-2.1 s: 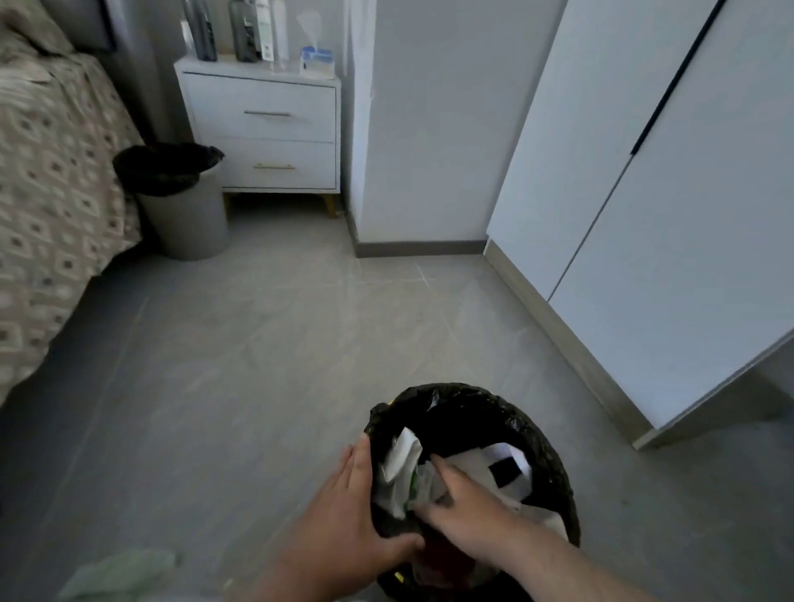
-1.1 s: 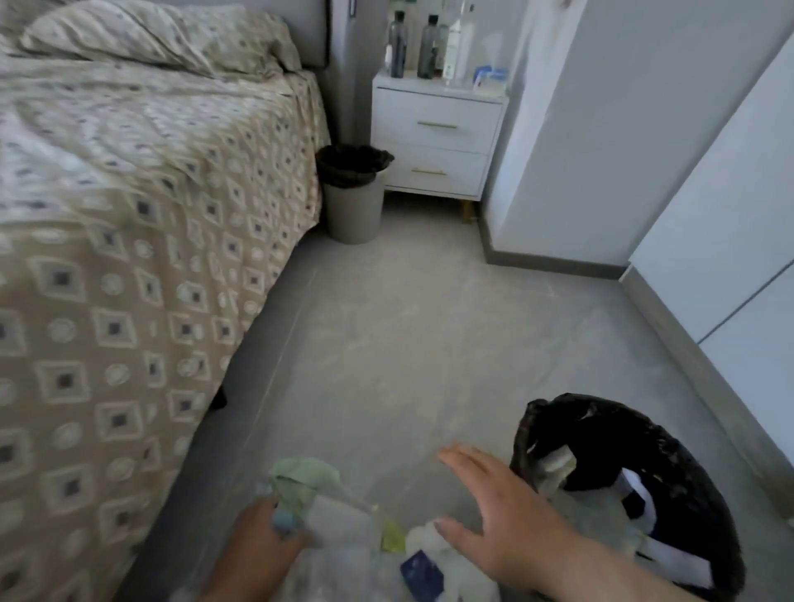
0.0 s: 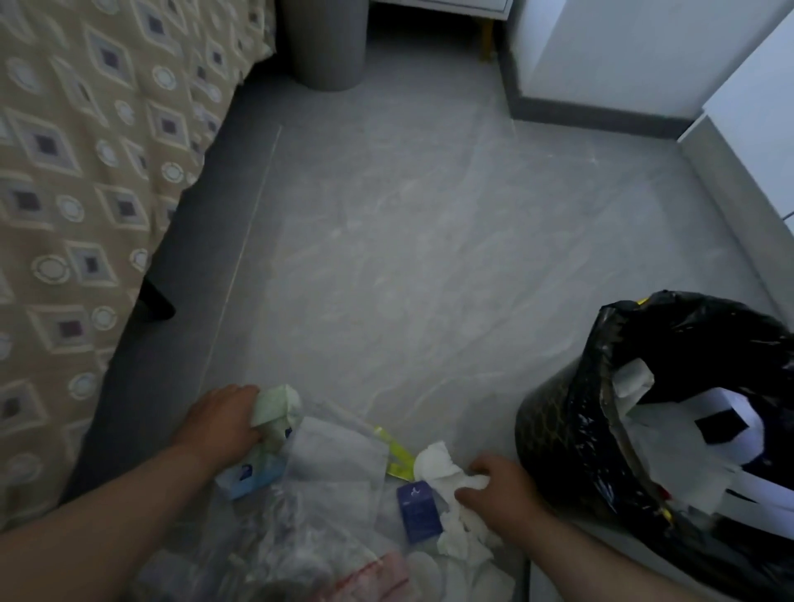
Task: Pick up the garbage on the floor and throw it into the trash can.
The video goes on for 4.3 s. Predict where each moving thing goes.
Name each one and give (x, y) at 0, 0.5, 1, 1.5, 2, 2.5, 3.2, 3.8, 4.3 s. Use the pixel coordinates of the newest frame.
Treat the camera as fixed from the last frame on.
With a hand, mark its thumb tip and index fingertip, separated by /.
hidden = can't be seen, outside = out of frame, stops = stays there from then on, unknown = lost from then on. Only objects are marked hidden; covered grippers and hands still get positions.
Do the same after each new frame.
green and blue tissue pack: (264, 441) (235, 395) (273, 306) (759, 450) (779, 484) (696, 416) (641, 413) (653, 413) (653, 413)
large crumpled white tissue: (452, 490) (445, 460) (565, 341) outside outside (614, 447) (614, 447) hidden hidden
left hand: (266, 424)/(259, 400) (214, 384)/(206, 363) (241, 295)/(225, 263) (768, 421)/(737, 387) outside/(766, 416) (729, 514)/(654, 345) (721, 522)/(647, 348) (379, 461)/(336, 399) (314, 461)/(290, 451)
right hand: (455, 495)/(465, 477) (444, 440)/(457, 444) (595, 314)/(619, 318) outside outside (711, 449)/(699, 399) (668, 445)/(645, 412) (612, 529)/(600, 508) (536, 573)/(544, 557)

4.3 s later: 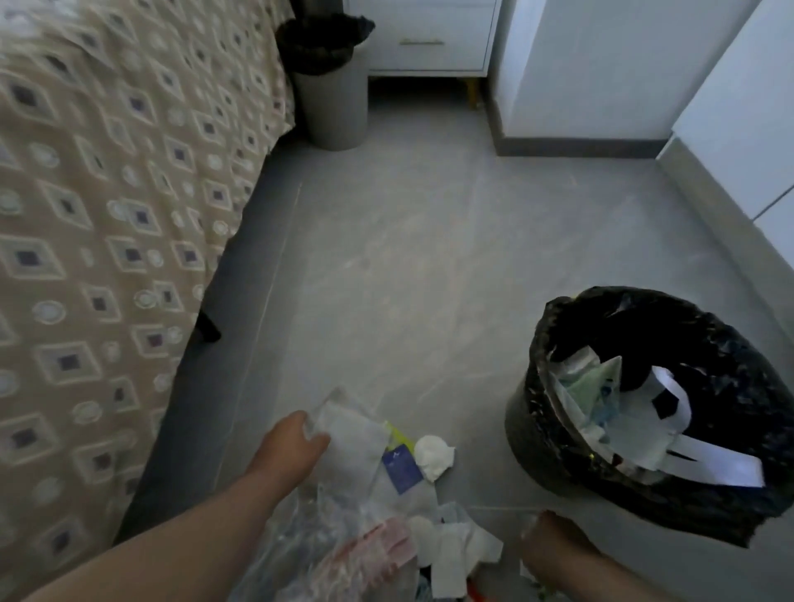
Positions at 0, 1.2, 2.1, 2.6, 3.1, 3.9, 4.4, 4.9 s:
translucent plastic sheet: (347, 444) (346, 317) (662, 406) (610, 396) (571, 395) (589, 391) (604, 389) (604, 389)
folded white paper packet: (533, 552) (480, 332) outside (699, 431) hidden hidden hidden hidden
large crinkled clear plastic bag: (304, 546) (304, 546) (304, 546) (304, 546) (304, 546) (304, 546) (317, 595) (324, 580)
left hand: (329, 439)/(310, 434) (329, 325)/(313, 327) (637, 383)/(635, 379) (656, 463)/(569, 337) (629, 458)/(563, 329) (360, 400)/(322, 354) (339, 547)/(308, 492) (330, 516)/(313, 508)
right hand: (516, 531)/(528, 524) (484, 348)/(501, 358) outside (656, 387)/(645, 366) (550, 440)/(564, 396) (509, 404)/(497, 383) (453, 481)/(450, 464) (436, 472)/(433, 470)

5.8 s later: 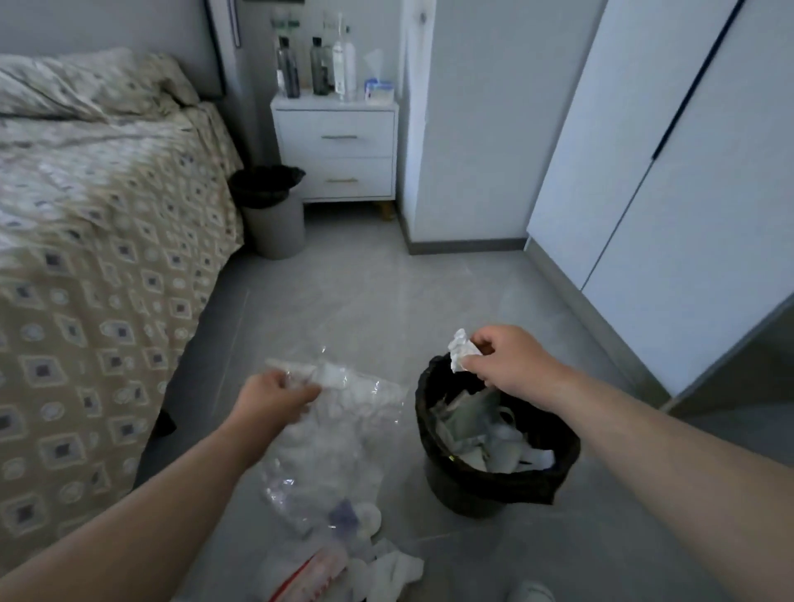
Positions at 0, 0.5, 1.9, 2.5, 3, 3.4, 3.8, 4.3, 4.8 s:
large crinkled clear plastic bag: (333, 441) (528, 386) (473, 435) (482, 425) (482, 425) (482, 425) (482, 425) (482, 425) hidden
small crumpled white tissue: (463, 350) (601, 337) hidden (506, 456) (506, 456) (506, 456) (506, 456) (506, 456) hidden
flat clear plastic pouch: (300, 494) (300, 494) (300, 494) (300, 494) (300, 494) (306, 491) (311, 514) (277, 514) (281, 413)
blue card with clear plastic bag: (342, 518) (342, 518) (342, 518) (342, 518) (342, 518) (342, 518) (350, 513) (354, 471) (376, 361)
left hand: (317, 391)/(301, 396) (487, 342)/(485, 346) (466, 439)/(430, 370) (360, 424)/(319, 371) (249, 542)/(229, 530) (290, 501)/(285, 453) (294, 507)/(308, 459) (267, 501)/(258, 500) (274, 410)/(272, 408)
right hand: (463, 359)/(470, 365) (594, 346)/(593, 346) (467, 467)/(474, 439) (413, 398)/(413, 355) (357, 478)/(358, 461) (347, 514)/(369, 507) (350, 520)/(365, 512) (350, 488)/(352, 488) (372, 379)/(375, 377)

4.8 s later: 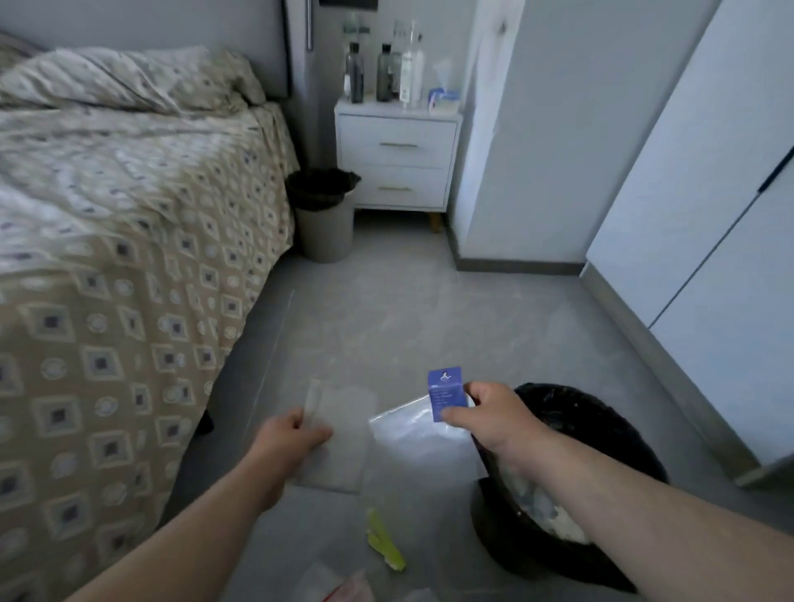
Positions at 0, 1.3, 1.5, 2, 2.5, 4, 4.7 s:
flat clear plastic pouch: (335, 437) (545, 455) hidden hidden hidden hidden hidden
blue card with clear plastic bag: (447, 393) (664, 433) (608, 455) (552, 477) hidden (565, 465) (565, 465)
long red and white wrapper: (347, 590) hidden hidden hidden hidden outside (388, 468)
white, teal and orange wrapper bunch: hidden hidden hidden hidden hidden outside (512, 425)
left hand: (329, 434)/(327, 431) (567, 486)/(520, 416) (589, 525)/(515, 415) (556, 517)/(507, 418) (491, 455)/(441, 386) (323, 566)/(320, 543) (399, 410)/(392, 398)
right hand: (442, 414)/(444, 412) (641, 446)/(639, 444) (607, 462)/(618, 458) (527, 499)/(536, 487) (528, 433)/(531, 399) (419, 584)/(422, 580) (538, 415)/(534, 411)

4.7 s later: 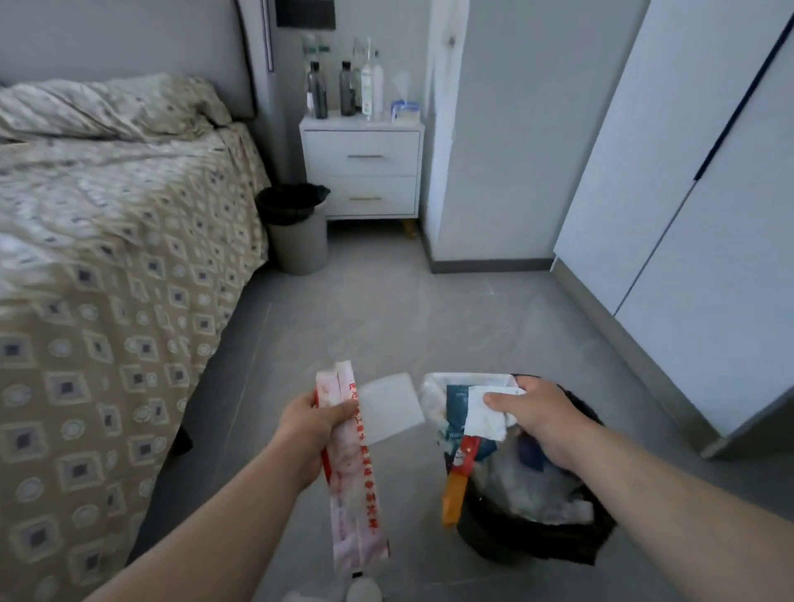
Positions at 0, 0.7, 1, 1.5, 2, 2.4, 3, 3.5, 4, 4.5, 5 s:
long red and white wrapper: (351, 465) (519, 471) (535, 465) (491, 464) stops
white, teal and orange wrapper bunch: (469, 416) (602, 392) (554, 409) (523, 470) (520, 453) stops
small clear wrapper with white label: (185, 590) (185, 590) (185, 590) (185, 590) (185, 590) (185, 590) (185, 590) (205, 540) (222, 552) (223, 518) (248, 460)
yellow-green strip with clear plastic wrappers: (361, 525) (361, 525) (361, 525) (361, 525) (361, 525) (361, 525) (361, 525) (361, 525) (378, 538) (368, 522) (392, 454)
left hand: (357, 410)/(351, 399) (506, 416)/(485, 434) (498, 411)/(491, 407) (522, 488)/(469, 403) (511, 473)/(469, 396) (377, 411)/(348, 373) (226, 601)/outside outside/(252, 586) outside/(228, 579) (242, 564)/(240, 560) (265, 464)/(260, 457)
right hand: (486, 403)/(485, 399) (642, 391)/(648, 390) (593, 386)/(588, 399) (505, 495)/(519, 454) (516, 468)/(528, 412) (455, 424)/(468, 378) (346, 531)/(352, 496) (356, 601)/(351, 541) (370, 572)/(374, 555) (369, 530)/(368, 530) (393, 469)/(399, 469)

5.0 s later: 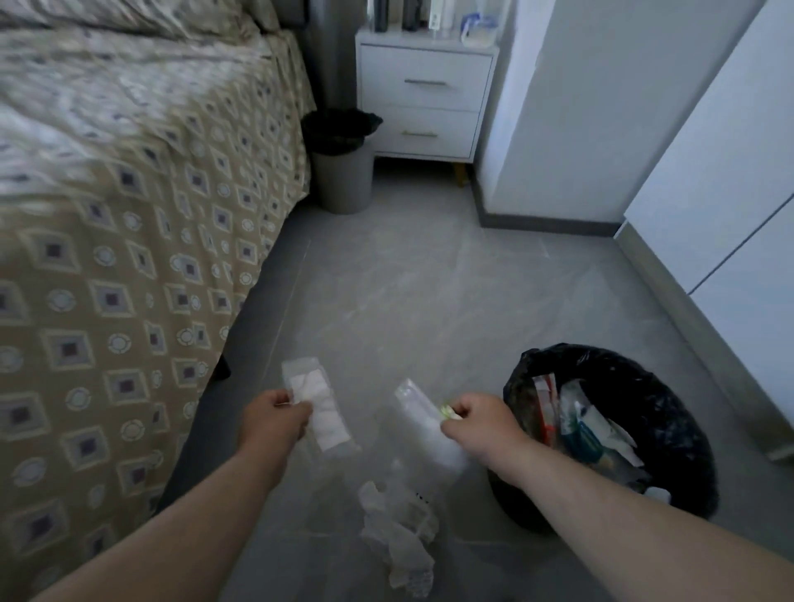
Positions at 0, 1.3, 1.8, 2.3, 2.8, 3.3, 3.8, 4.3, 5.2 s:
small clear wrapper with white label: (319, 407) (568, 337) (611, 400) hidden hidden hidden hidden hidden hidden
yellow-green strip with clear plastic wrappers: (447, 413) outside outside (663, 355) (588, 415) (547, 452) (557, 406) (600, 432) (600, 432)
white paper strip: (395, 531) (395, 531) (395, 531) (395, 531) (395, 531) (395, 531) (395, 531) (395, 531) (380, 471)
left hand: (311, 405)/(306, 397) (547, 340)/(545, 338) (590, 385)/(582, 388) (606, 430)/(523, 358) (596, 430)/(520, 362) (579, 429)/(524, 365) (537, 402)/(489, 356) (327, 491)/(317, 493) (325, 534)/(309, 492)
right hand: (448, 429)/(459, 431) outside outside (701, 367)/(703, 364) (592, 450)/(613, 374) (563, 480)/(552, 426) (580, 417)/(584, 368) (411, 449)/(407, 437) (403, 505)/(403, 508)

